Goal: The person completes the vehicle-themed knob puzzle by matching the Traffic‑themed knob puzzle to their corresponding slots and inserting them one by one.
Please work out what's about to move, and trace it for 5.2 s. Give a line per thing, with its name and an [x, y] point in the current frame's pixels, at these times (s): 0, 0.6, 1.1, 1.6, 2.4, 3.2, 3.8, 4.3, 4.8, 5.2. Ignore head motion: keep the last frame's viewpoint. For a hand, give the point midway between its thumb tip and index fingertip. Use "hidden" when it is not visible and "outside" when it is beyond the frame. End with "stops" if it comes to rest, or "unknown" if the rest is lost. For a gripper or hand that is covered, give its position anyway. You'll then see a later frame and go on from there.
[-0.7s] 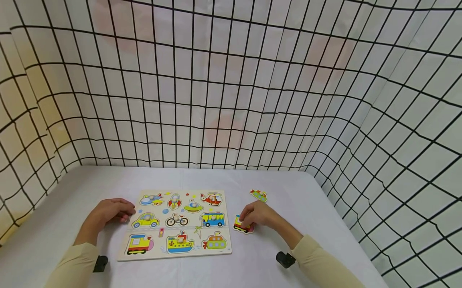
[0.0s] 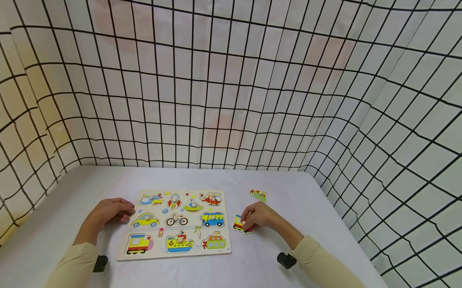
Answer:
red and yellow train puzzle piece: [243, 224] [241, 222] [233, 215] [219, 214] [184, 226] [159, 237] [143, 241] [139, 244] stops
right hand: [246, 224] [244, 221] [236, 214] [222, 213] [188, 227] [164, 235] [148, 240] [143, 241] stops

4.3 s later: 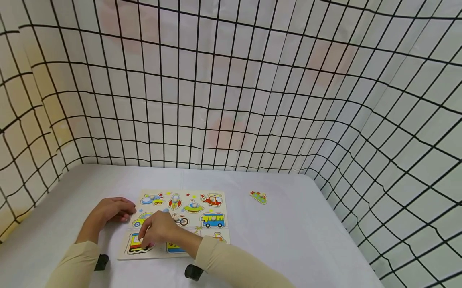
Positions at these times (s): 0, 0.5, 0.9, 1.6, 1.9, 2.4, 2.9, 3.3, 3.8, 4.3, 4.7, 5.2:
right hand: [144, 241] [141, 243] [141, 243] [162, 232] [175, 227] [194, 215] [221, 198] [248, 191] [261, 193] [263, 195] stops

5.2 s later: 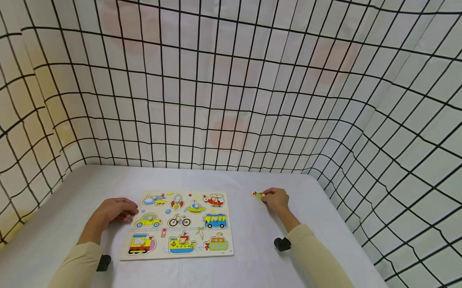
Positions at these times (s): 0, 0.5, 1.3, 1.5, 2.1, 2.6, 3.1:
green submarine puzzle piece: [261, 197] [261, 198] [239, 210] [232, 216] [221, 234] [218, 243] [217, 244]
right hand: [266, 195] [267, 195] [244, 207] [237, 213] [225, 229] [222, 238] [221, 240]

